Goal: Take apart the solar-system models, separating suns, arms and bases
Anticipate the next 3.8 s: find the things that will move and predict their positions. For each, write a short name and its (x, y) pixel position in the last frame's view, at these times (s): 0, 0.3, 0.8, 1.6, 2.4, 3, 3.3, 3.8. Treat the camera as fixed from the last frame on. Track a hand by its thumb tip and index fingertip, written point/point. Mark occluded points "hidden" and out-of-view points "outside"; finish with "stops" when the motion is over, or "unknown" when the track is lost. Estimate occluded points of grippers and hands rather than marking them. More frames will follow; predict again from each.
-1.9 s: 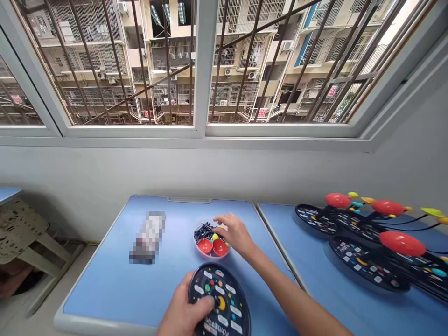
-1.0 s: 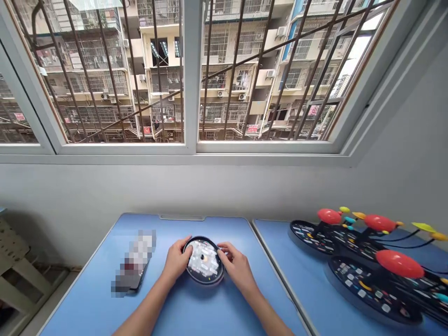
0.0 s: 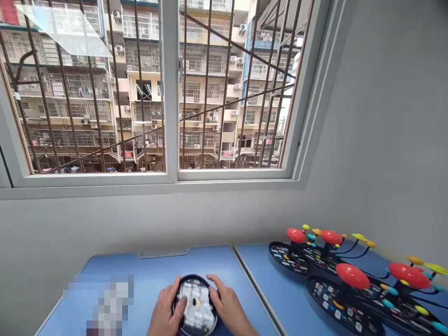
black round printed base: (195, 304) (199, 299) (218, 272) (223, 256) stops
clear bowl filled with model parts: (204, 320) (210, 308) (217, 292) (224, 271) (224, 271) (224, 271) hidden hidden
black round printed base: (289, 259) (289, 259) (289, 259) (285, 254) (272, 266) (191, 319) (196, 317) (202, 323)
clear plastic bowl: hidden hidden hidden hidden (273, 282) outside outside outside
red sun half-shell: (293, 235) (293, 235) (293, 235) (291, 233) (280, 242) (190, 285) (194, 284) (206, 292)
red sun half-shell: (300, 237) (300, 237) (300, 237) (299, 236) (288, 244) (197, 286) (200, 284) (213, 292)
left hand: (182, 295)/(182, 275) (189, 311)/(184, 277) (180, 296)/(181, 280) (182, 301)/(187, 293) (182, 303)/(189, 295) (188, 322)/(184, 282) outside/(180, 277) outside/(195, 287)
right hand: (211, 288)/(203, 281) (215, 288)/(209, 289) (234, 268)/(227, 265) (274, 262)/(275, 256) (269, 284)/(273, 283) outside (210, 290)/(213, 289) (215, 294)/(219, 303)

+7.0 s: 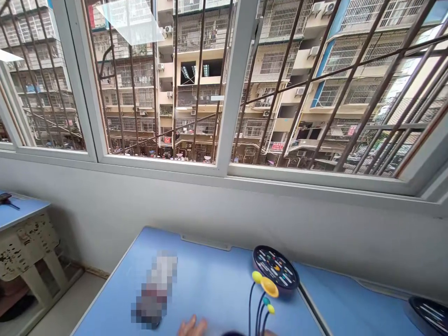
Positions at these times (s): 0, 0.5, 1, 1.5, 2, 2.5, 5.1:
clear plastic bowl: hidden (210, 318) (220, 303) (224, 308) stops
red sun half-shell: hidden outside (299, 331) (301, 319) (305, 315) (297, 325) outside
red sun half-shell: hidden outside outside (315, 327) (318, 321) (313, 334) outside

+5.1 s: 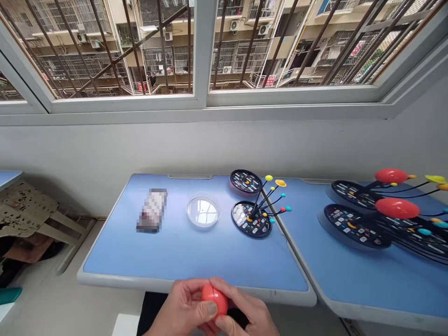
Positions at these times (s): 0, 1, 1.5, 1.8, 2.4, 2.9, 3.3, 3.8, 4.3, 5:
red sun half-shell: (209, 297) (210, 305) (208, 298) (213, 306) (215, 253) (214, 256) (204, 247) (208, 245) (199, 214) (202, 219)
red sun half-shell: (219, 302) (221, 310) (218, 304) (222, 308) (218, 254) (220, 255) (229, 243) (227, 241) (220, 210) (213, 212)
left hand: (216, 303)/(223, 298) (224, 321)/(230, 312) (218, 310)/(226, 308) (216, 290)/(218, 314) (211, 246)/(215, 262) (205, 241)/(213, 258) (198, 232)/(210, 244) (201, 226)/(215, 235) (202, 220)/(200, 206) (205, 222)/(207, 218)
right hand: (216, 317)/(207, 282) (214, 328)/(207, 286) (217, 322)/(211, 282) (212, 319)/(207, 284) (219, 254)/(209, 260) (218, 248)/(206, 249) (229, 240)/(220, 235) (235, 230)/(219, 232) (217, 215)/(217, 205) (243, 235)/(242, 236)

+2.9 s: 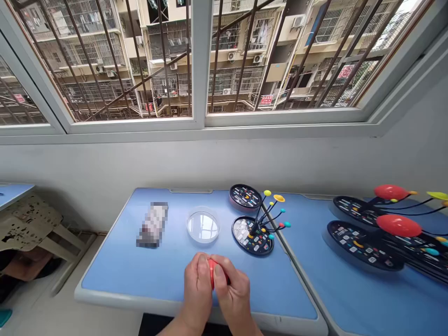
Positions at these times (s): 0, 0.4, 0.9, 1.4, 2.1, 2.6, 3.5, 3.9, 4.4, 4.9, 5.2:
red sun half-shell: (211, 271) (202, 262) (205, 259) (198, 229) (201, 233) (204, 233) (201, 232) stops
red sun half-shell: (218, 272) (226, 259) (224, 257) (219, 225) (212, 227) stops
short black arm with small yellow planet: hidden hidden hidden hidden hidden hidden (259, 221) (253, 220) (223, 234) (225, 249) (225, 245)
small black connector peg: hidden hidden hidden hidden hidden hidden hidden hidden (216, 247) (214, 261) (217, 264)
left hand: (203, 256)/(211, 275) (197, 247)/(209, 260) (199, 241)/(213, 251) (201, 235)/(200, 221) (204, 237)/(206, 233) (200, 224)/(214, 225) (253, 229)/(258, 228) (253, 230)/(259, 232) (219, 243)/(221, 248) (218, 256)/(222, 265) (216, 250)/(223, 264)
right hand: (215, 264)/(204, 265) (226, 255)/(218, 251) (232, 245)/(217, 247) (216, 230)/(216, 220) (241, 251)/(240, 252) (274, 273)/(273, 274) (259, 220)/(257, 220) (259, 215)/(255, 216) (235, 255)/(229, 255) (218, 249)/(218, 252) (216, 246)/(220, 254)

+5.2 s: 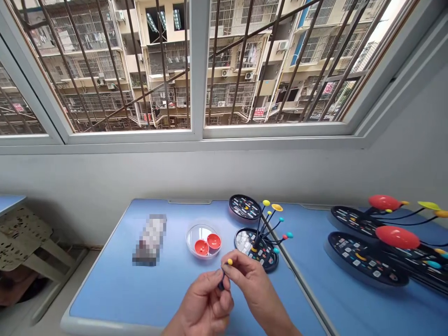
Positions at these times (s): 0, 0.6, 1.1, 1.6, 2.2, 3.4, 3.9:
short black arm with small yellow planet: (228, 263) (230, 260) (213, 275) (201, 274) (198, 231) stops
small black connector peg: (221, 285) hidden hidden hidden (196, 234) (195, 230) (195, 230)
black arm with teal planet: (272, 248) (272, 248) (272, 248) (272, 248) (272, 248) (272, 248) (265, 236)
left hand: (220, 269)/(227, 284) (214, 259)/(217, 261) (216, 275)/(211, 280) (200, 267)/(202, 278) (193, 232)/(200, 236) (258, 241)/(261, 231) (267, 233)/(267, 231)
right hand: (220, 264)/(224, 274) (223, 259)/(224, 264) (209, 282)/(211, 275) (216, 257)/(223, 265) (208, 228)/(202, 228) (270, 276)/(265, 281) (263, 262)/(255, 260)

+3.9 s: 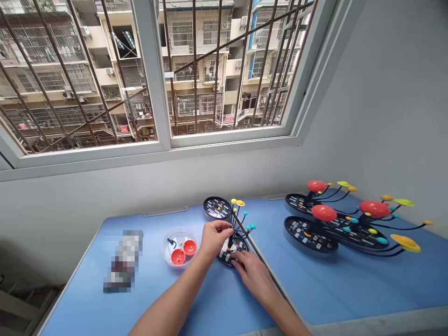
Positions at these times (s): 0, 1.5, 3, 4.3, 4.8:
black arm with teal planet: (232, 234) (199, 289) (179, 236) (174, 242) (174, 242)
black arm with small red planet: (244, 233) (244, 233) (244, 233) (243, 231) (222, 251)
left hand: (233, 231)/(234, 229) (192, 279)/(192, 285) (172, 239)/(177, 240) (234, 236)/(235, 232) (220, 270)/(217, 268)
right hand: (235, 260)/(229, 260) (194, 286)/(200, 311) (186, 237)/(182, 233) (229, 257)/(224, 261) (223, 259)/(221, 261)

